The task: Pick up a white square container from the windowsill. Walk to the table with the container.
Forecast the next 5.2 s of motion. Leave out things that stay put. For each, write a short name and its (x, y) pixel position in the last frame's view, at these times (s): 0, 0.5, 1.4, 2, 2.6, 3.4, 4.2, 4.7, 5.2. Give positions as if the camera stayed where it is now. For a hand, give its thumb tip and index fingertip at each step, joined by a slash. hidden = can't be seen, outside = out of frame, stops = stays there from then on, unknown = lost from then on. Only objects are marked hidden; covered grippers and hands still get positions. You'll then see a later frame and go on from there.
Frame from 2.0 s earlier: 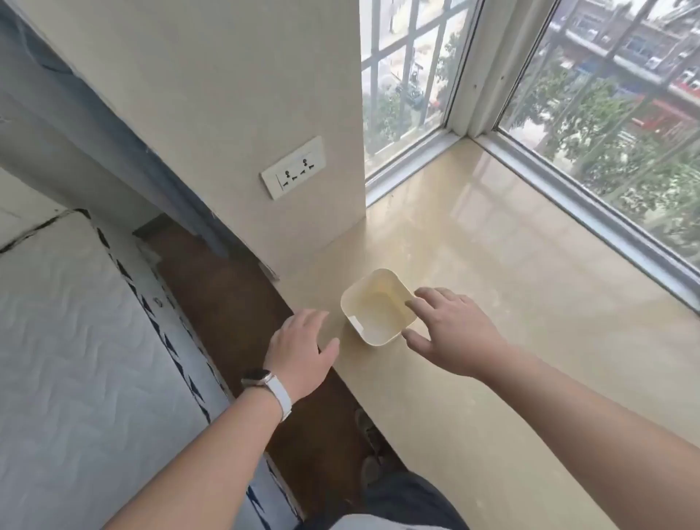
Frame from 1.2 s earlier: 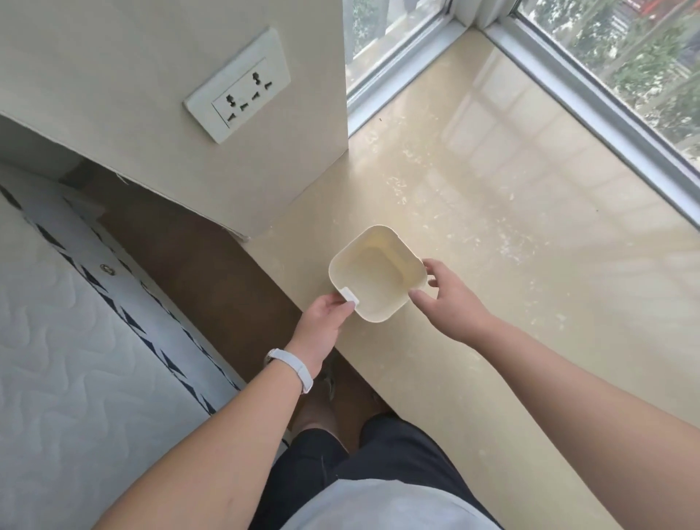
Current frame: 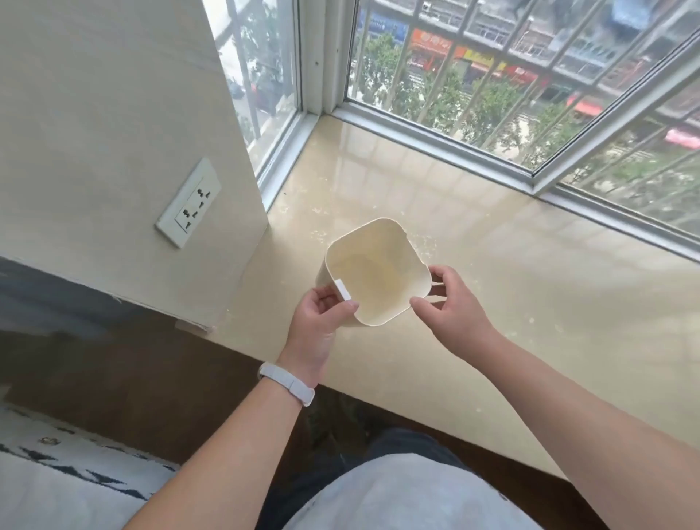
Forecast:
white square container: (376, 272) (494, 270) outside outside outside hidden hidden hidden hidden
left hand: (357, 307)/(345, 289) (457, 301)/(437, 269) outside outside outside outside unknown
right hand: (413, 297)/(417, 272) (542, 316)/(547, 283) outside outside outside outside unknown

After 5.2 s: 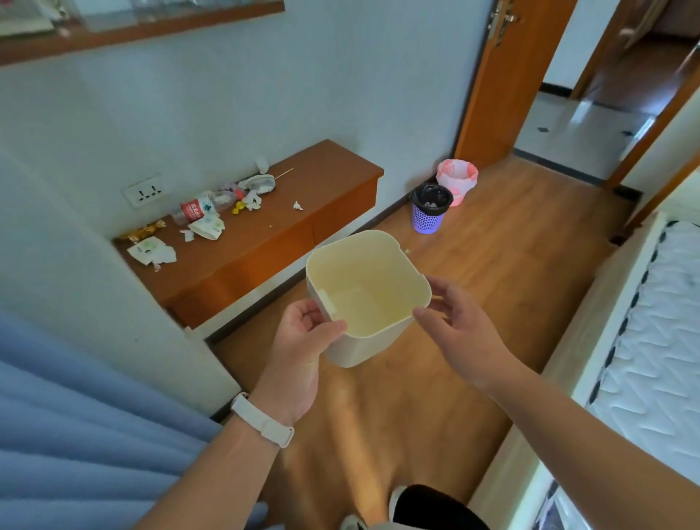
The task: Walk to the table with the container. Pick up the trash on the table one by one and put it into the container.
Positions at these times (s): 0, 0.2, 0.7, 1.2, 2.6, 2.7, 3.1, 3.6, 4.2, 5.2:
white square container: (366, 291) (369, 276) (421, 199) (472, 162) (320, 115) (308, 121) (279, 126) (272, 158) (259, 197) (239, 186)
small crumpled paper ball: (297, 205) (297, 205) (297, 205) (297, 205) (297, 205) (297, 205) (297, 205) (297, 205) (297, 205) (233, 167)
left hand: (351, 326)/(334, 299) (354, 309)/(339, 287) (412, 218)/(391, 212) (465, 175)/(441, 175) (318, 126)/(306, 132) (305, 133)/(296, 138) (284, 127)/(270, 145) (282, 162)/(273, 178) (269, 197)/(263, 214) (248, 184)/(238, 204)
right hand: (415, 305)/(415, 278) (414, 291)/(414, 265) (454, 209)/(455, 190) (502, 171)/(502, 156) (342, 116)/(338, 104) (330, 120)/(325, 110) (297, 120)/(286, 120) (285, 145)/(275, 147) (302, 206)/(287, 206) (235, 169)/(225, 166)

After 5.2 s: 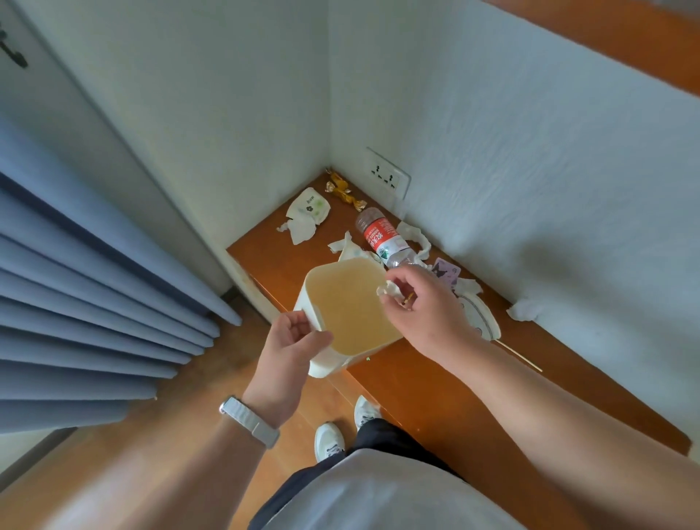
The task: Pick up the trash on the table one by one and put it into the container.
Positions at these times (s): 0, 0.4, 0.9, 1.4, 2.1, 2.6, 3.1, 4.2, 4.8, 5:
white square container: (347, 314) (347, 314) (342, 301) (341, 292) (336, 316) (332, 310) (331, 297) (311, 318) (300, 314) (305, 306)
crumpled white tissue: hidden hidden (418, 312) (422, 308) (360, 308) (319, 322) (321, 309) (299, 332) (290, 326) (293, 319)
small white tissue scrap: hidden hidden (408, 321) (408, 321) (408, 321) (408, 321) (391, 324) (383, 298) hidden hidden
left hand: (332, 337)/(317, 320) (328, 335)/(317, 319) (318, 319)/(310, 308) (316, 310)/(308, 298) (324, 344)/(310, 323) (306, 336)/(297, 318) (306, 321)/(296, 305) (281, 347)/(274, 328) (272, 341)/(267, 321) (274, 331)/(270, 312)
right hand: (382, 298)/(384, 278) (381, 300)/(383, 278) (420, 331)/(425, 308) (425, 313)/(426, 313) (357, 317)/(359, 300) (413, 314)/(412, 303) (403, 329)/(402, 314) (377, 301)/(377, 289) (336, 316)/(333, 291) (381, 296)/(381, 277)

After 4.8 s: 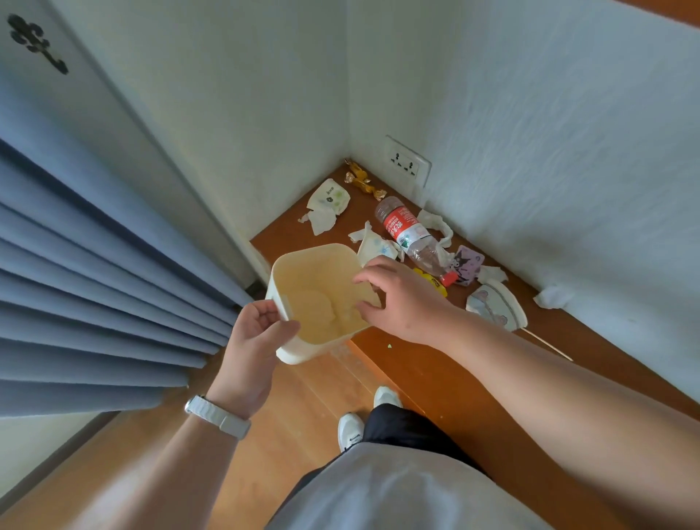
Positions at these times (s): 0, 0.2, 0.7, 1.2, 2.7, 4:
white square container: (322, 299) (327, 292) (346, 278) (357, 277) (376, 313) (391, 310)
crumpled white tissue: (312, 311) (316, 304) (335, 289) (344, 288) hidden hidden
plastic bottle with red cap and label: (411, 237) (411, 237) (412, 233) (423, 232) (408, 336) (410, 326)
left hand: (295, 325)/(290, 306) (297, 316)/(293, 299) (319, 297)/(310, 284) (331, 294)/(322, 281) (364, 357)/(330, 322) (372, 341)/(344, 316)
right hand: (357, 301)/(354, 278) (402, 283)/(402, 264) (434, 274)/(444, 257) (450, 256)/(458, 248) (445, 325)/(450, 293) (486, 318)/(512, 307)

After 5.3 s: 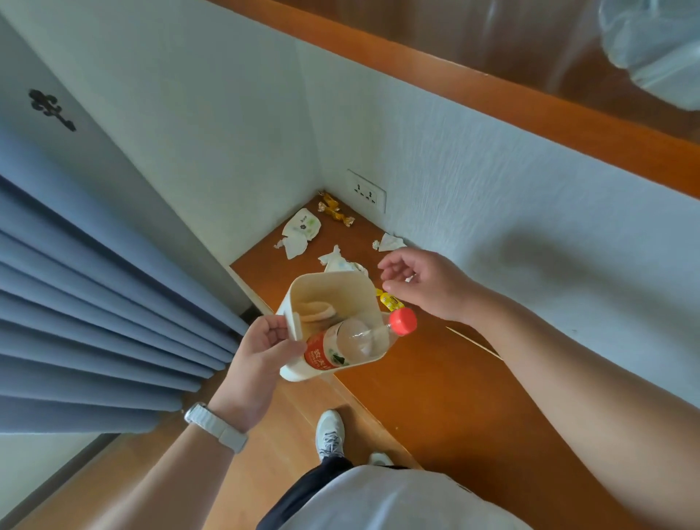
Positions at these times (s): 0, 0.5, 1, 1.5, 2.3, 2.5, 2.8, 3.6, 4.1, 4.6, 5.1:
white square container: (334, 325) (346, 320) (366, 309) (371, 300) (369, 288) (371, 286) (379, 285) (377, 282) (364, 281) (346, 284) (322, 294)
plastic bottle with red cap and label: (353, 341) (362, 335) (383, 326) (386, 317) (387, 309) (387, 308) (391, 305) (389, 302) (371, 303) (360, 302) (341, 306)
flattened paper cup: (313, 316) (329, 311) (355, 295) (358, 287) (356, 271) (358, 270) (367, 267) (367, 266) (357, 267) (334, 270) (309, 280)
white tissue wad: hidden (500, 311) (504, 311) (482, 309) (389, 273) (389, 271) hidden hidden hidden hidden hidden
thin wooden skewer: (474, 342) (474, 342) (474, 342) (474, 342) (474, 342) (474, 342) (475, 341) (478, 295) (396, 289) (378, 287) (360, 294)
left hand: (304, 347)/(297, 326) (319, 337)/(312, 318) (341, 325)/(335, 307) (346, 315)/(339, 298) (344, 300)/(341, 284) (344, 298)/(343, 281) (349, 292)/(349, 275) (350, 287)/(349, 272) (350, 292)/(343, 274) (329, 294)/(320, 279) (301, 306)/(295, 292)
right hand: (382, 284)/(377, 269) (495, 327)/(500, 309) (495, 327)/(509, 317) (483, 320)/(482, 321) (419, 253)/(417, 260) (460, 288)/(456, 294) (489, 358)/(495, 347) (489, 309)/(486, 309) (400, 289)/(398, 298) (385, 290)/(385, 287) (415, 326)/(418, 306)

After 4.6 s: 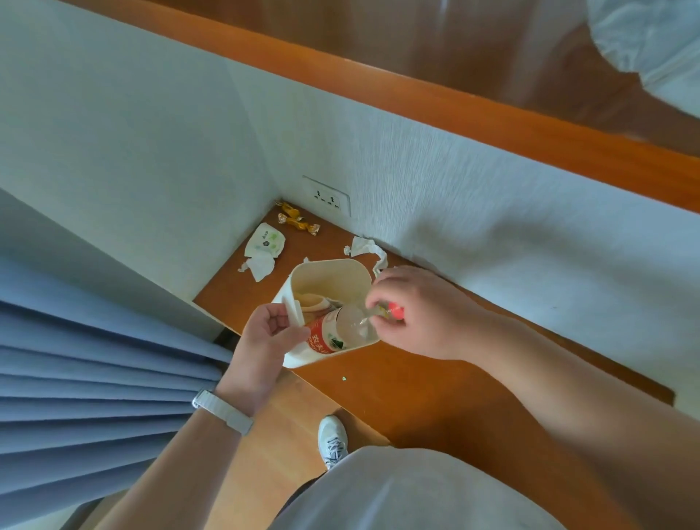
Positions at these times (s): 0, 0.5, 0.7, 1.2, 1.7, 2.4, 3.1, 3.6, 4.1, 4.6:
white square container: (327, 310) (302, 323) (296, 324) (289, 310) (282, 282) (288, 276) (299, 271) (301, 275) (300, 278) (280, 281)
plastic bottle with red cap and label: (346, 328) (324, 332) (319, 332) (312, 320) (290, 302) (309, 289) (317, 283) (321, 287) (319, 294) (291, 310)
flattened paper cup: (312, 303) (285, 317) (277, 319) (272, 305) (274, 276) (273, 269) (282, 263) (284, 266) (283, 270) hidden
thin wooden skewer: (365, 320) (343, 314) (335, 313) (322, 298) (312, 286) (297, 267) (324, 257) (325, 263) (308, 274) hidden
yellow candy wrapper: (384, 313) (384, 313) (378, 311) (371, 288) (295, 265) hidden hidden hidden hidden hidden
purple printed wrapper: (405, 283) (405, 283) (405, 283) (405, 283) (402, 281) (398, 280) (403, 285) (411, 275) (367, 235) (283, 284)
flat white tissue piece: (430, 287) (430, 287) (430, 287) (430, 287) (430, 287) (430, 278) (430, 270) (423, 265) (355, 227) (309, 282)
left hand: (310, 327)/(297, 309) (281, 342)/(272, 327) (276, 343)/(264, 329) (270, 327)/(259, 313) (270, 302)/(265, 285) (271, 292)/(267, 278) (284, 287)/(271, 273) (279, 289)/(271, 274) (282, 295)/(274, 277) (271, 301)/(261, 283)
right hand: (372, 316)/(370, 311) (403, 330)/(401, 309) (381, 325)/(383, 303) (373, 299)/(377, 305) (298, 274)/(313, 272) (386, 277)/(392, 270) (397, 296)/(405, 276) (409, 280)/(412, 282) (351, 248)/(365, 252) (285, 294)/(289, 262)

